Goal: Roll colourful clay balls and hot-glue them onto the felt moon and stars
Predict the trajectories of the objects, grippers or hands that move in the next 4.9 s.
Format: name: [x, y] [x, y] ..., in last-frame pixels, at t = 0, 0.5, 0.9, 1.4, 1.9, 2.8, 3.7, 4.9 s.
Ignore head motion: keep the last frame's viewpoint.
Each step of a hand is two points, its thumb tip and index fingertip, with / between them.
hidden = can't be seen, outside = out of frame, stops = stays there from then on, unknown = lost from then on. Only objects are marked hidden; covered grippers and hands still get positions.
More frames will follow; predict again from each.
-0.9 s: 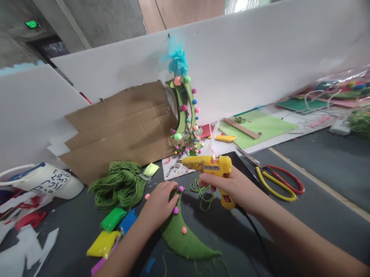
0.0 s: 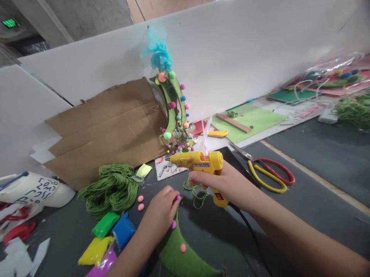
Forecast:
yellow hot glue gun: [201, 162] [201, 162] [203, 161] [202, 161] [201, 164] [205, 196] [201, 241] [192, 191]
green felt moon: [179, 257] [180, 256] [182, 255] [182, 256] [178, 257] [164, 273] [164, 273] [175, 259]
salmon pink clay ball: [141, 207] [141, 207] [141, 207] [141, 207] [141, 207] [141, 207] [144, 247] hidden
left hand: [177, 198]/[182, 200] [180, 198]/[184, 198] [178, 196]/[181, 191] [180, 198]/[182, 202] [166, 195]/[170, 189] [128, 212]/[135, 203] [139, 250]/[143, 237] [159, 221]/[165, 212]
right hand: [190, 174]/[191, 177] [190, 174]/[189, 175] [191, 175]/[191, 174] [191, 176]/[190, 177] [190, 178]/[191, 181] [188, 209]/[193, 215] [187, 273]/[187, 263] [177, 206]/[170, 190]

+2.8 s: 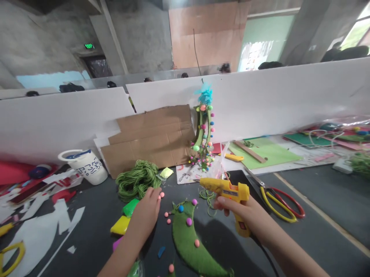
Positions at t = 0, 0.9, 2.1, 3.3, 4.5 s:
yellow hot glue gun: [230, 191] [226, 217] [220, 187] [210, 206] [210, 211]
blue clay ball: [181, 209] [181, 209] [183, 207] [174, 213] [174, 213]
left hand: [158, 197]/[163, 192] [173, 220]/[174, 215] [180, 212]/[185, 207] [172, 214]/[175, 211] [172, 214]/[174, 212]
right hand: [218, 197]/[218, 204] [216, 232]/[214, 231] [209, 194]/[201, 184] [202, 217]/[193, 211] [201, 222]/[193, 218]

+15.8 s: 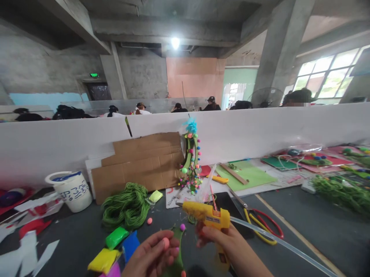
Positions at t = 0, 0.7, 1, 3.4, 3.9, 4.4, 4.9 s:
yellow hot glue gun: [210, 216] [215, 238] [216, 239] hidden hidden [218, 247] [218, 244]
salmon pink clay ball: hidden [163, 255] [166, 252] [169, 250] [169, 250] [160, 244] [171, 259]
long translucent glue stick: [283, 242] [267, 250] [265, 249] hidden hidden [259, 266] [265, 260]
right hand: [202, 227]/[199, 228] [208, 248]/[204, 253] [208, 249]/[202, 255] unknown

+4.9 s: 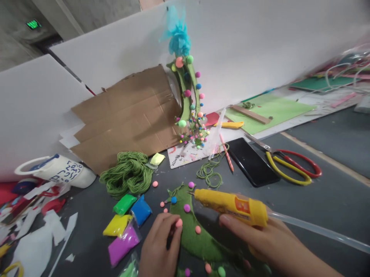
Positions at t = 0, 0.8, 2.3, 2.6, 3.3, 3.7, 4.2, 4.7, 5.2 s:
yellow hot glue gun: [235, 207] [235, 207] [236, 200] [236, 199] [236, 200] [236, 200] [235, 200] [237, 198] [238, 197]
salmon pink clay ball: [179, 223] [183, 221] [181, 216] [181, 216] [182, 215] [182, 215] [183, 215] hidden hidden
long translucent glue stick: [321, 230] [320, 227] [347, 227] [346, 226] [345, 227] [347, 227] [351, 229] [362, 230] [369, 232]
left hand: [181, 225]/[183, 221] [185, 225]/[190, 221] [176, 238]/[177, 215] [179, 225]/[180, 217] [182, 219]/[184, 215] [182, 218]/[184, 215] [182, 218]/[185, 217] [183, 208]/[187, 205] [185, 200]/[187, 200]
right hand: [223, 214]/[216, 209] [221, 215]/[215, 208] [225, 210]/[221, 218] [225, 207]/[222, 219] [223, 208]/[217, 210] [225, 207]/[215, 207] [225, 207]/[216, 213] [225, 205]/[218, 214] [228, 206]/[219, 212]

